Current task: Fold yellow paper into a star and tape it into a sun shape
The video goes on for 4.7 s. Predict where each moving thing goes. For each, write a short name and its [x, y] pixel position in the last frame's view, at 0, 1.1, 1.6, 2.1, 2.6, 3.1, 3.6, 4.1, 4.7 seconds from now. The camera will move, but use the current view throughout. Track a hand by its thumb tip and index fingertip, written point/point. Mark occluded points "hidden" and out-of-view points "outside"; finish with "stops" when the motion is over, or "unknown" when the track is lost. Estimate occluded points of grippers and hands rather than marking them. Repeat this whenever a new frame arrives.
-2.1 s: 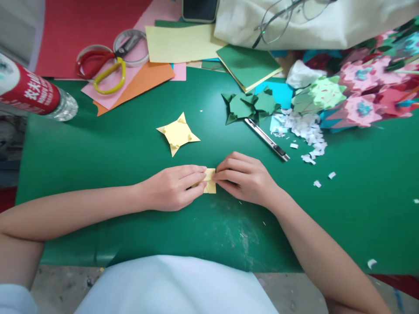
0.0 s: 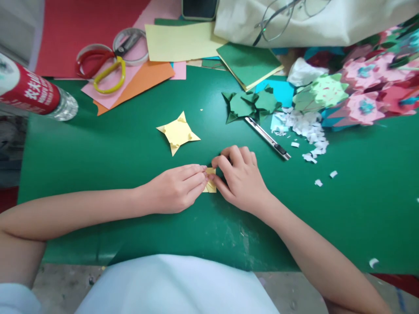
small folded yellow paper: [206, 180] [206, 180] [204, 174] [203, 174] [202, 174] [202, 171] stops
left hand: [201, 189]/[211, 180] [199, 189]/[209, 179] [198, 183]/[207, 179] [201, 195]/[205, 182] [200, 184]/[209, 179] [197, 181]/[204, 180] stops
right hand: [211, 172]/[215, 167] [212, 171]/[212, 163] [210, 173]/[216, 170] [209, 173]/[219, 178] [212, 172]/[215, 172] [214, 169]/[216, 171] [214, 169]/[215, 172] [213, 179]/[217, 185] [212, 177]/[214, 180]

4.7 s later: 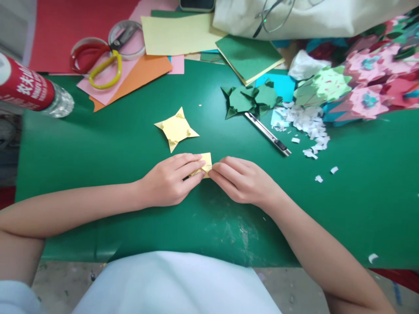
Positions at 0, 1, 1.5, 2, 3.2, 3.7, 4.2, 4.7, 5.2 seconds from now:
right hand: [211, 174]/[213, 176] [212, 171]/[214, 175] [212, 172]/[217, 176] [213, 174]/[215, 178] [213, 169]/[217, 166] [214, 165]/[221, 163] [214, 164]/[222, 162] [215, 170]/[221, 164] [214, 168]/[219, 163]

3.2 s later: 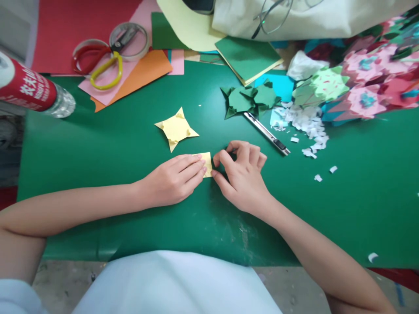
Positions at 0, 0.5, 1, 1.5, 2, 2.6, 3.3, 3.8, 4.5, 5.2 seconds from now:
left hand: [196, 178]/[206, 169] [197, 178]/[207, 170] [196, 179]/[209, 169] [196, 179]/[209, 169] [197, 179]/[209, 169] [196, 179]/[208, 169] [197, 179]/[210, 170] [197, 179]/[209, 171] [198, 182]/[209, 176] [197, 190]/[207, 173]
right hand: [213, 169]/[217, 165] [214, 164]/[221, 163] [214, 164]/[222, 161] [215, 170]/[221, 164] [213, 168]/[219, 163] [216, 164]/[219, 162] [215, 161]/[211, 153] [214, 165]/[211, 153] [216, 168]/[213, 164] [214, 173]/[212, 169]

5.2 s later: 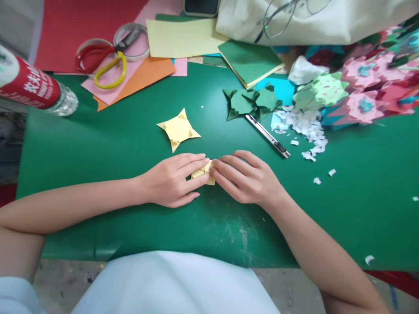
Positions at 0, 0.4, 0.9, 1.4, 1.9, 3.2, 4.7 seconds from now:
left hand: [198, 190]/[208, 174] [199, 193]/[207, 173] [199, 194]/[207, 176] [198, 191]/[206, 177] [197, 192]/[206, 177] [198, 190]/[207, 175] [200, 186]/[195, 184]
right hand: [216, 174]/[214, 170] [218, 176]/[217, 178] [217, 170]/[216, 174] [214, 167]/[215, 170] [212, 167]/[215, 170] [217, 165]/[215, 161] [218, 166]/[213, 160]

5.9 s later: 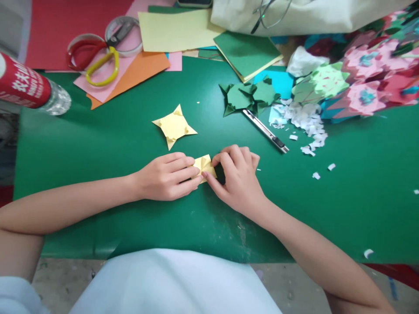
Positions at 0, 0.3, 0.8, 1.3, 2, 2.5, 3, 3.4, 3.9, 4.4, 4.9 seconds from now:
left hand: [199, 181]/[201, 178] [197, 177]/[197, 174] [196, 175]/[202, 172] [197, 175]/[201, 173] [198, 174]/[202, 170] [198, 175]/[201, 172] [198, 174]/[201, 172] [198, 174]/[199, 172] [195, 174]/[199, 171] [195, 173]/[197, 170] [194, 174]/[196, 172]
right hand: [206, 169]/[214, 167] [209, 166]/[213, 167] [209, 166]/[213, 168] [213, 166]/[215, 172] [208, 178]/[216, 184] [211, 173]/[218, 179] [210, 182]/[214, 184] [210, 175]/[213, 180] [208, 178]/[213, 177] [213, 179]/[225, 183] [213, 172]/[218, 176]

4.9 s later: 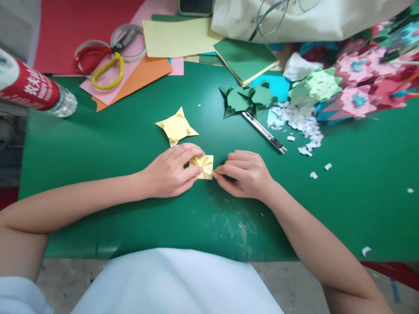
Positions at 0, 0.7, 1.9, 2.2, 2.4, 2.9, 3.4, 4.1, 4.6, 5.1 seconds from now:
small folded yellow paper: [202, 167] [195, 168] [190, 157] [189, 158] [188, 159] [188, 159] [187, 158] [187, 158] [186, 158] [185, 155]
left hand: [196, 174]/[197, 172] [196, 168]/[201, 151] [188, 155]/[189, 149] [188, 155]/[193, 144] [188, 156]/[192, 146] [188, 154]/[190, 146] [188, 155]/[190, 147] [191, 161]/[183, 152] [184, 157]/[180, 149] [187, 151]/[190, 147]
right hand: [214, 172]/[219, 176] [207, 162]/[208, 164] [192, 156]/[203, 165] [192, 153]/[198, 153] [193, 152]/[199, 145] [193, 151]/[194, 149] [198, 151]/[195, 149] [194, 150]/[195, 152] [192, 153]/[193, 155] [193, 151]/[189, 152]

